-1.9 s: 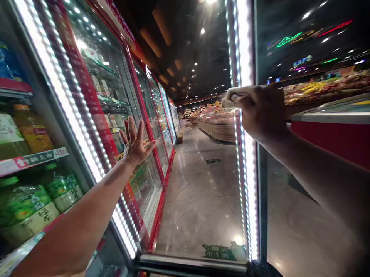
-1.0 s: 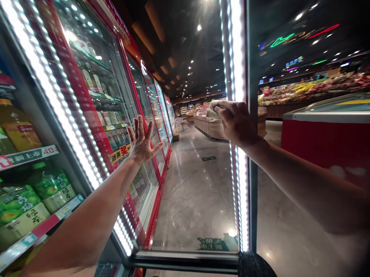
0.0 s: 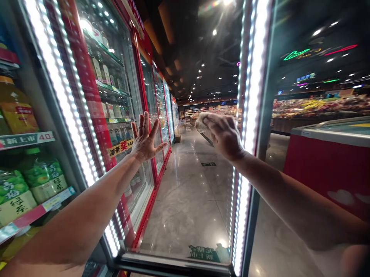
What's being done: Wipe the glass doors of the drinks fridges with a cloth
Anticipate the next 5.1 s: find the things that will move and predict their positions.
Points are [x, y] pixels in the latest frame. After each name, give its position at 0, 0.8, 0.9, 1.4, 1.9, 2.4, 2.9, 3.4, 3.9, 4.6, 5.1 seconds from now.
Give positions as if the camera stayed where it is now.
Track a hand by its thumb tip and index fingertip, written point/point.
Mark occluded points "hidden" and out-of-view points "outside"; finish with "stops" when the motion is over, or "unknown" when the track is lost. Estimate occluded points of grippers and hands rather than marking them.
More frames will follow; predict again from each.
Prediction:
beige cleaning cloth: [205, 122] [195, 117] [188, 125] [186, 122] [182, 121] [174, 125] [173, 121] [164, 117] [156, 130] [149, 130] [143, 133]
left hand: [167, 144]/[158, 118] [168, 144]/[160, 119] [168, 144]/[160, 119] [170, 141]/[162, 118] [168, 140]/[162, 119] [170, 140]/[165, 120] [170, 139]/[161, 119] [162, 139]/[157, 119] [141, 137]/[140, 124] [116, 144]/[122, 131] [114, 143]/[121, 128]
right hand: [210, 126]/[201, 116] [198, 122]/[189, 111] [193, 129]/[182, 121] [189, 128]/[182, 119] [186, 124]/[180, 118] [178, 126]/[172, 121] [175, 127]/[172, 118] [168, 122]/[162, 114] [160, 132]/[152, 129] [154, 132]/[146, 131] [147, 136]/[139, 135]

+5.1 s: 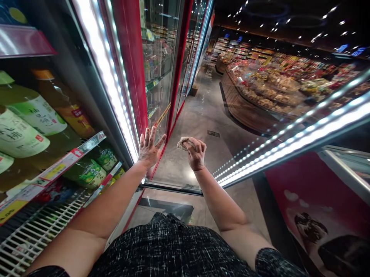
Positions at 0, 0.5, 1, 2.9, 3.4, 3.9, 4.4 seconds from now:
beige cleaning cloth: [186, 144] [183, 145] [177, 146] [139, 139] [150, 146] [166, 143] [177, 140]
left hand: [159, 148]/[166, 135] [158, 127]/[163, 117] [160, 119]/[163, 90] [162, 115]/[160, 89] [162, 114]/[161, 89] [162, 115]/[160, 84] [163, 114]/[163, 86]
right hand: [188, 149]/[182, 145] [186, 148]/[180, 144] [178, 149]/[173, 145] [138, 148]/[132, 143] [148, 149]/[140, 146] [167, 148]/[161, 144] [177, 147]/[172, 142]

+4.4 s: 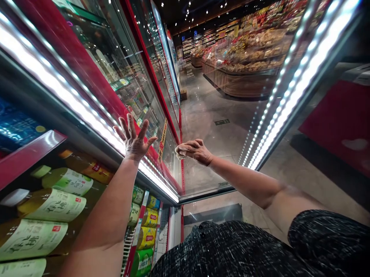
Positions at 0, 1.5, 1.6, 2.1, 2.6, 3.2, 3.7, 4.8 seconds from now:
beige cleaning cloth: [182, 151] [229, 144] [230, 142] [248, 138] [266, 133] [271, 127] [269, 117] [245, 130]
left hand: [157, 137]/[146, 117] [174, 146]/[148, 135] [175, 146]/[149, 138] [175, 146]/[153, 141] [175, 146]/[155, 142] [176, 146]/[155, 144] [176, 145]/[157, 143] [175, 149]/[160, 142]
right hand: [186, 157]/[179, 155] [233, 145]/[226, 148] [235, 143]/[228, 145] [253, 137]/[246, 140] [270, 134]/[262, 133] [265, 135]/[271, 122] [267, 126]/[266, 115] [241, 135]/[249, 123]

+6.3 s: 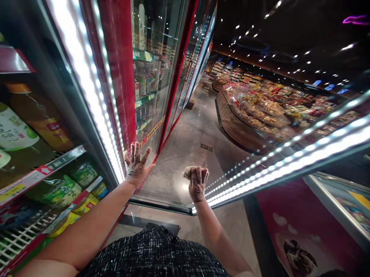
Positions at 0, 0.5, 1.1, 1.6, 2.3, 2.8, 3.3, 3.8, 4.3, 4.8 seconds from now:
beige cleaning cloth: [191, 173] [184, 171] [181, 162] [171, 161] [161, 168] [152, 160] [145, 153] [132, 149] [122, 152] [122, 145]
left hand: [153, 162]/[150, 145] [149, 163]/[150, 148] [147, 163]/[149, 150] [147, 164]/[150, 151] [140, 129]/[142, 89] [140, 125]/[143, 87] [141, 125]/[144, 87] [140, 124]/[144, 88] [139, 123]/[141, 84] [139, 122]/[142, 83]
right hand: [196, 178]/[194, 167] [190, 175]/[185, 166] [186, 170]/[180, 158] [177, 169]/[167, 157] [170, 171]/[161, 161] [159, 163]/[150, 154] [147, 160]/[137, 152] [134, 158]/[124, 151] [120, 158]/[112, 152] [120, 151]/[110, 146]

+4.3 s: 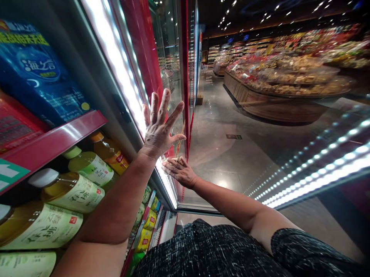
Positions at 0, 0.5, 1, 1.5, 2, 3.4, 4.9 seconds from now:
beige cleaning cloth: [169, 165] [170, 159] [187, 154] [208, 160] [227, 164] [301, 153] outside
left hand: [183, 135]/[180, 99] [183, 134]/[183, 98] [184, 134]/[184, 99] [195, 141]/[186, 96] [199, 140]/[178, 101] [197, 144]/[176, 121] [213, 148]/[178, 125]
right hand: [170, 171]/[162, 168] [170, 165]/[161, 163] [189, 162]/[179, 159] [212, 166]/[202, 161] [229, 166]/[220, 162] [306, 159]/[290, 153] outside

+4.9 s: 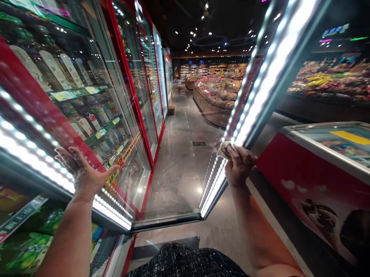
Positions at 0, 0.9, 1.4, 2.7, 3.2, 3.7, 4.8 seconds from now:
beige cleaning cloth: [229, 152] [220, 147] [215, 146] [180, 158] [169, 155] [161, 153] [130, 170]
left hand: [120, 163]/[71, 145] [119, 167]/[75, 153] [117, 167]/[83, 153] [102, 173]/[89, 160] [98, 172]/[85, 159] [87, 174]/[86, 159] [70, 149]/[35, 115]
right hand: [234, 155]/[227, 147] [223, 152]/[216, 147] [217, 150]/[212, 145] [184, 160]/[176, 156] [172, 158]/[166, 154] [163, 157]/[155, 151] [139, 168]/[122, 165]

